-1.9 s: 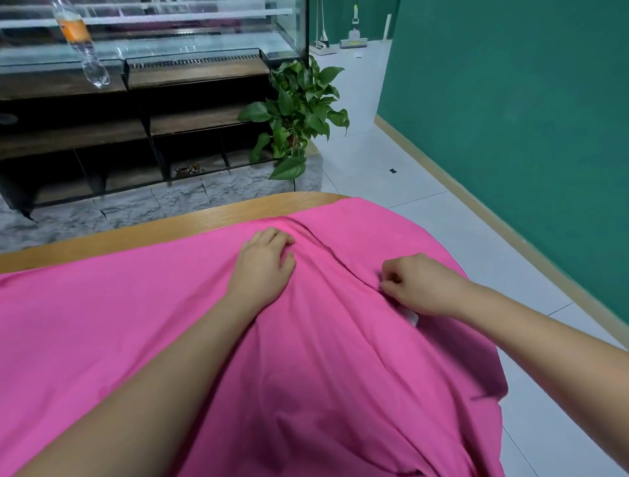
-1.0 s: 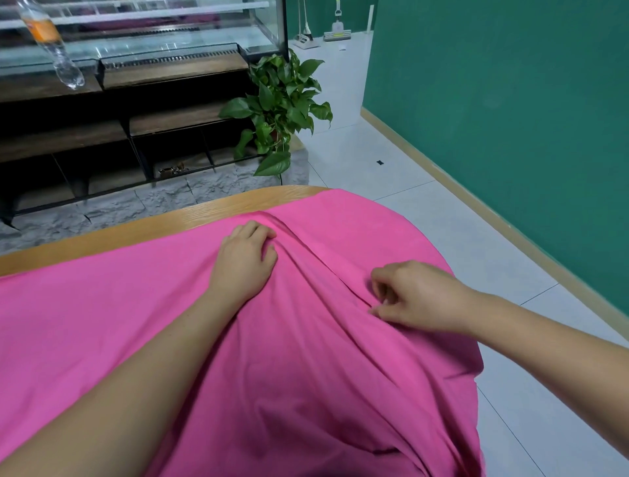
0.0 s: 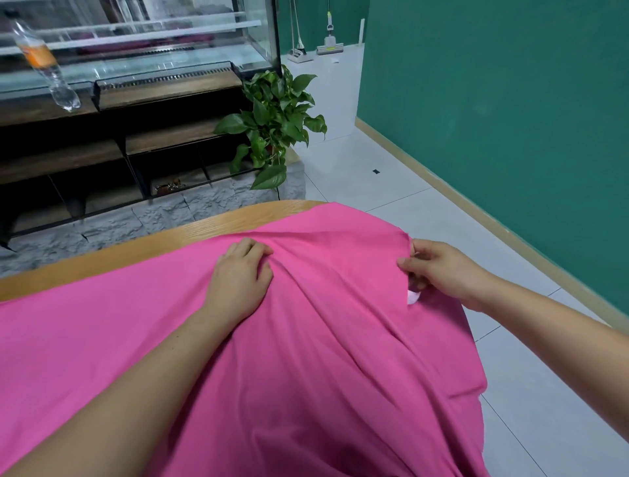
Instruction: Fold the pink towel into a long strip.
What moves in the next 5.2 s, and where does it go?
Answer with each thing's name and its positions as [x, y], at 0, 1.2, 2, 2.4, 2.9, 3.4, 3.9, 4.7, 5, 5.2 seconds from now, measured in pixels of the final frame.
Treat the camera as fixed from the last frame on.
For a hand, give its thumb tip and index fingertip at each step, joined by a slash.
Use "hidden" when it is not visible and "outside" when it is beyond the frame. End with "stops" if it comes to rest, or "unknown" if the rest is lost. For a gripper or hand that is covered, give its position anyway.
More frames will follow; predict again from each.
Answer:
pink towel: [255, 364] [259, 329] [272, 349] [256, 367] [261, 376] [260, 374] [260, 374] [249, 388] [242, 396] [241, 389]
left hand: [265, 266]/[268, 256] [258, 224]/[254, 227] [290, 252]/[290, 229] [380, 333]/[385, 313] [406, 350]/[408, 334] [405, 350]/[406, 333] [406, 350]/[406, 333] [382, 352]/[390, 328] [276, 330]/[272, 304] [202, 326]/[189, 309]
right hand: [399, 264]/[415, 272] [378, 188]/[378, 194] [401, 246]/[408, 214] [463, 353]/[476, 347] [529, 400]/[537, 416] [503, 430]/[530, 434] [528, 442]/[520, 458] [536, 388]/[524, 359] [381, 335]/[373, 305] [306, 308]/[306, 277]

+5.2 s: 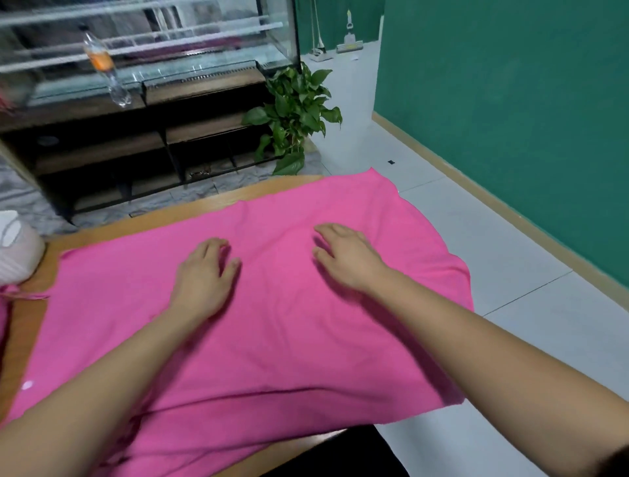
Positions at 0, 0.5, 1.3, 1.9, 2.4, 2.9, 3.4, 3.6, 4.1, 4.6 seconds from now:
pink towel: [265, 310] [259, 308] [258, 286] [223, 274] [200, 280] [189, 285] [195, 280] [197, 278] [202, 278] [200, 293]
left hand: [236, 261]/[226, 249] [185, 248]/[176, 234] [166, 224]/[157, 216] [56, 321]/[50, 304] [21, 406]/[11, 405] outside [7, 387]/outside [14, 419]/outside outside/[18, 422] outside
right hand: [317, 249]/[318, 228] [290, 224]/[298, 208] [273, 201]/[282, 189] [143, 281]/[151, 274] [91, 368]/[92, 357] [76, 336]/[87, 339] [94, 292]/[114, 297] [110, 303]/[129, 293] [119, 304]/[135, 292] [119, 306]/[135, 291]

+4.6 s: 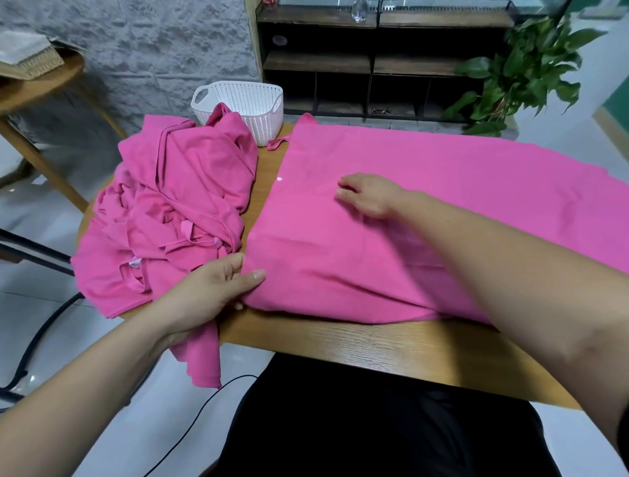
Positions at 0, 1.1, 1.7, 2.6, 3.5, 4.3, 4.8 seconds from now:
pink towel: [428, 211] [447, 238] [460, 241] [460, 236] [459, 248] [456, 256] [440, 254]
left hand: [269, 271]/[268, 277] [326, 310]/[318, 296] [386, 320]/[379, 319] [417, 330]/[403, 306] [403, 347]/[394, 339] [431, 379]/[426, 354] [548, 385]/[543, 355]
right hand: [338, 194]/[344, 189] [399, 261]/[393, 246] [462, 362]/[469, 341] [485, 306]/[483, 310] [448, 347]/[452, 351] [482, 381]/[475, 373] [605, 394]/[606, 390]

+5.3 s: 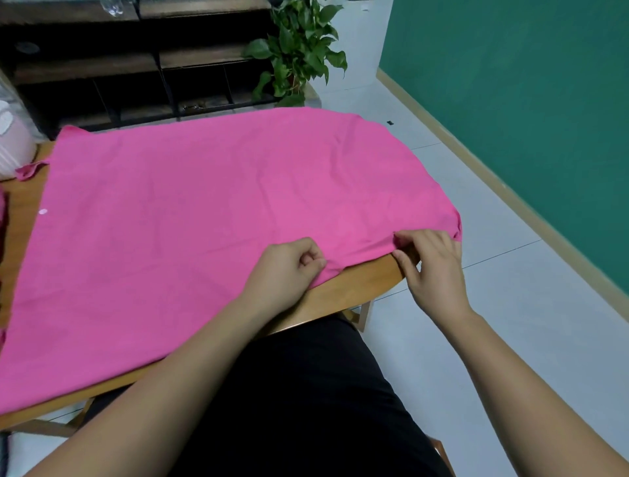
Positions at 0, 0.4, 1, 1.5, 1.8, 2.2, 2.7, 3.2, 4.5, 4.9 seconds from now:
pink towel: [216, 221] [215, 222] [216, 222] [218, 231] [219, 231] [218, 231] [221, 232] [229, 232] stops
left hand: [321, 262]/[320, 266] [320, 265]/[318, 263] [334, 273]/[329, 272] [349, 303]/[345, 297] [361, 300]/[352, 291] [379, 269]/[375, 270] [381, 271]/[380, 270] [383, 271]/[381, 270] stops
right hand: [399, 251]/[399, 241] [399, 247]/[401, 247] [424, 241]/[418, 244] [436, 274]/[428, 272] [450, 240]/[457, 230] [447, 243]/[449, 239] [445, 250]/[441, 250] [476, 226]/[479, 228] [488, 240]/[484, 238] [458, 256]/[460, 266]

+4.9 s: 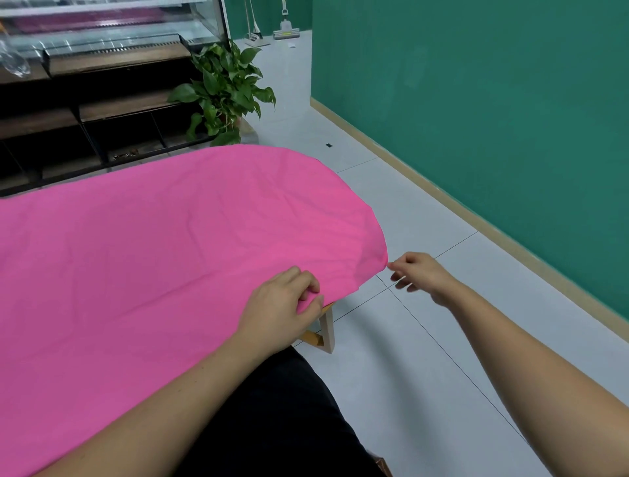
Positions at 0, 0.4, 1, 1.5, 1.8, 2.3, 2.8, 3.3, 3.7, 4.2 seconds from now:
left hand: [318, 299]/[315, 294] [317, 298]/[314, 295] [317, 297]/[315, 295] [316, 297]/[315, 296] [319, 300]/[316, 294] [319, 299]/[315, 295] [320, 300]/[316, 294] [328, 312]/[320, 296] [326, 314]/[323, 302] [313, 326]/[325, 310]
right hand: [391, 265]/[395, 274] [371, 269]/[371, 276] [367, 265]/[366, 268] [409, 255]/[412, 256] [423, 243]/[420, 244] [412, 261]/[402, 243] [419, 257]/[412, 220] [408, 258]/[398, 239] [409, 249]/[410, 245] [431, 248]/[409, 235]

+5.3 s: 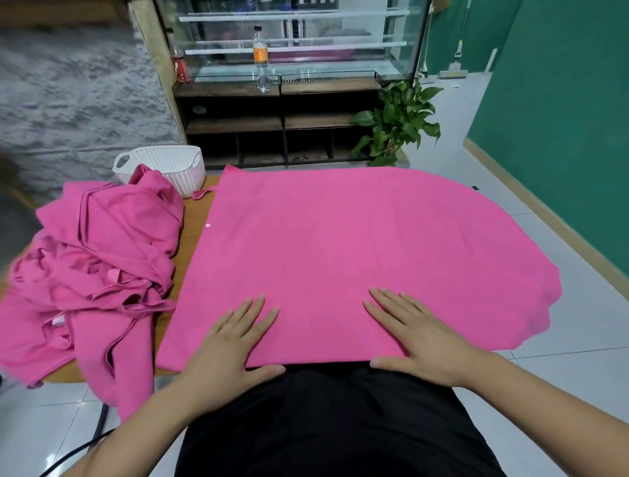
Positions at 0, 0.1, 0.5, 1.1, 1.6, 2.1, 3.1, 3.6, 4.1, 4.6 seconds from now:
pink towel: [354, 261] [354, 260] [355, 256] [354, 225] [346, 213] [345, 222] [349, 262] [349, 248] [342, 243] [340, 243]
left hand: [282, 368]/[276, 307] [282, 367]/[278, 308] [262, 353]/[281, 327] [236, 226]/[237, 227] [252, 185]/[246, 193] [247, 207]/[244, 204] [226, 256]/[225, 255] [217, 212]/[217, 211] [218, 201]/[216, 201] [212, 194]/[210, 196]
right hand: [374, 360]/[368, 299] [375, 365]/[368, 300] [395, 342]/[376, 318] [389, 218]/[386, 217] [361, 179]/[368, 184] [367, 200]/[371, 199] [374, 232]/[378, 237] [380, 198]/[386, 206] [355, 186]/[364, 193] [358, 188]/[366, 195]

